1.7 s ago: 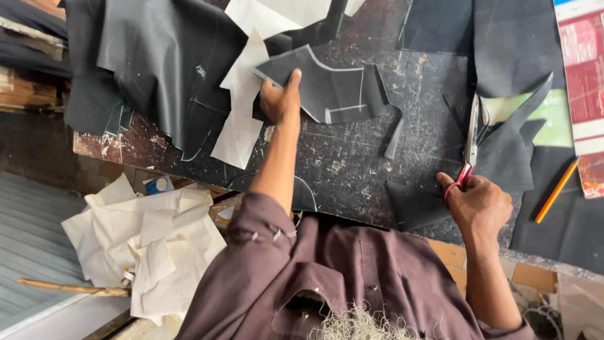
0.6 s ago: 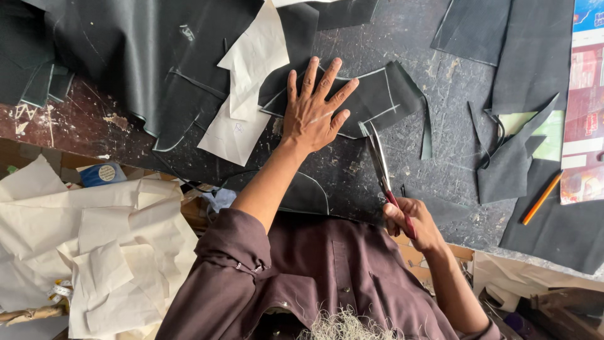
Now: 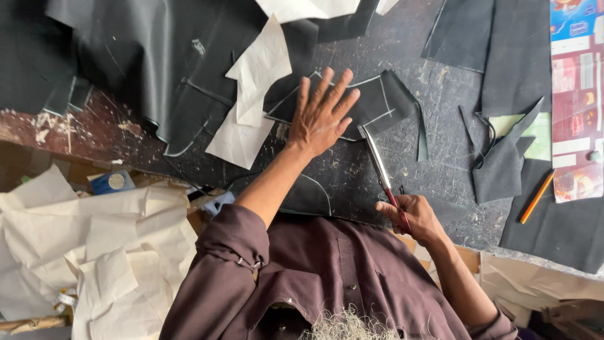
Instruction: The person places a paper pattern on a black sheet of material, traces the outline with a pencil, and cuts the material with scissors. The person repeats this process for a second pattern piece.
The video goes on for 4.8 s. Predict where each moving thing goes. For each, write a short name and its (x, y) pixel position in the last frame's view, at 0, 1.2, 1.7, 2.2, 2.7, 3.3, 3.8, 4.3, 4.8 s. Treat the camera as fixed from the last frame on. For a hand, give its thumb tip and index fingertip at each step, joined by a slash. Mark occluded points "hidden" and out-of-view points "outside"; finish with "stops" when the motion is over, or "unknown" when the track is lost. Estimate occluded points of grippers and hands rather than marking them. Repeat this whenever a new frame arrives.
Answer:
red-handled scissors: (385, 184) (378, 164) (377, 173) (377, 199) (371, 193) (385, 199) (395, 188) (390, 187) (379, 172)
chalk-outlined black leather piece: (359, 104) (347, 102) (347, 112) (364, 146) (366, 145) (361, 147) (347, 151) stops
left hand: (348, 119)/(358, 92) (340, 124)/(345, 125) (342, 131)/(346, 134) (360, 163)/(370, 159) (360, 163)/(370, 157) (349, 167)/(354, 166) (326, 172)/(331, 170) stops
right hand: (378, 205)/(395, 219) (375, 178)/(382, 199) (372, 185)/(378, 206) (365, 208)/(364, 226) (357, 199)/(354, 218) (384, 213)/(375, 233) (388, 210)/(406, 221) (382, 214)/(402, 224) (368, 204)/(395, 210)

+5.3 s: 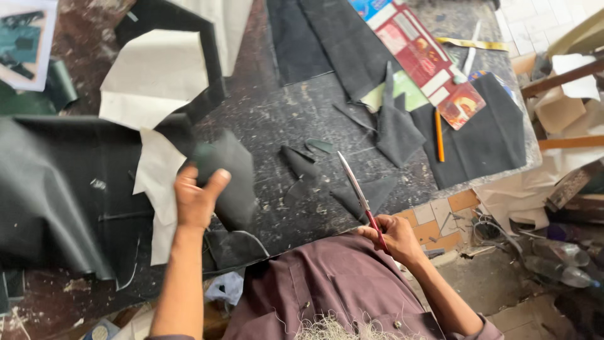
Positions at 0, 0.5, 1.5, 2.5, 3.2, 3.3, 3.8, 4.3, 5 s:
red-handled scissors: (364, 205) (484, 180) (456, 86) stops
chalk-outlined black leather piece: (229, 175) outside (319, 38) stops
black leather sheet with green back: (477, 140) (477, 140) (477, 140) (506, 119) (318, 173) (321, 172) stops
small four-sided white paper pattern: (163, 241) (163, 241) (163, 241) (163, 241) (163, 241) (163, 241) (186, 231) (207, 227) (218, 192)
jagged black leather scrap: (397, 130) (397, 130) (397, 130) (276, 198) (260, 241) (261, 247) hidden hidden hidden
left hand: (226, 174)/(222, 163) (272, 3)/outside (334, 160)/(303, 137) (291, 223)/(285, 213) (261, 258)/(259, 250) (243, 256)/(241, 257) (191, 236)/(166, 238) (214, 235)/(206, 226) (220, 202)/(215, 192)
right hand: (360, 230)/(374, 238) (463, 200)/(463, 206) (511, 119)/(522, 108) (534, 103)/(524, 116) (350, 181)/(348, 164) (360, 172)/(364, 157) (392, 148)/(410, 126) (419, 128)/(427, 116) (366, 174)/(362, 172)

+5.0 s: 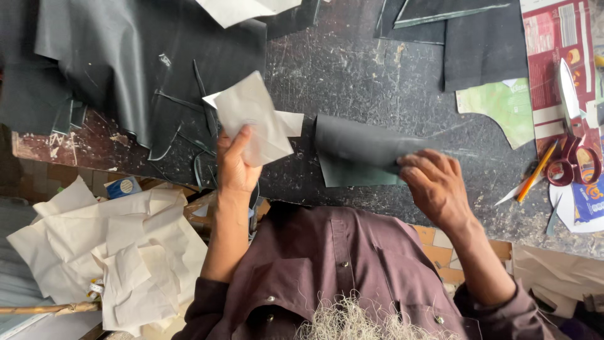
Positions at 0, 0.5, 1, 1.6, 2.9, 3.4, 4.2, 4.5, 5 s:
red-handled scissors: (574, 128) (574, 128) (574, 128) (574, 128) (574, 128) (574, 128) (574, 128) (574, 128) (581, 143)
black leather sheet with green back: (366, 151) (393, 160) (392, 160) (388, 164) (389, 152) (388, 155) (394, 153) (397, 160) (390, 160)
small four-sided white paper pattern: (253, 118) (361, 141) (359, 140) (360, 160) (356, 158) (353, 160) stops
left hand: (251, 129)/(251, 118) (356, 145)/(360, 135) (354, 144)/(357, 137) (357, 159)/(356, 149) (341, 171)/(346, 167) (334, 166)/(337, 158) (348, 167)/(358, 155) (349, 169)/(377, 149) (339, 171)/(374, 150)
right hand: (407, 173)/(404, 170) (411, 181)/(412, 176) (415, 180)/(414, 177) (382, 157)/(389, 149) (374, 168)/(393, 148) (374, 170)/(392, 152) (377, 177)/(381, 157) (537, 161)/(530, 157) (551, 172)/(554, 170)

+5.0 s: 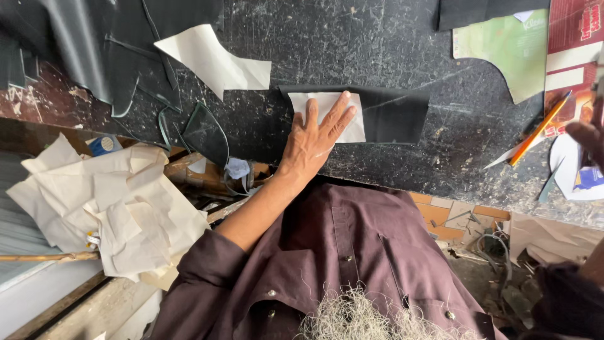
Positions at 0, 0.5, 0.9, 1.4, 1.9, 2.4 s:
red-handled scissors: (599, 94) (392, 215) (355, 183) (359, 174) (359, 162) (347, 155)
right hand: (555, 129)/(560, 127) (432, 239)/(400, 238) (366, 207)/(365, 213) (353, 194)/(368, 199) (353, 193)/(371, 207) (346, 168)/(359, 185)

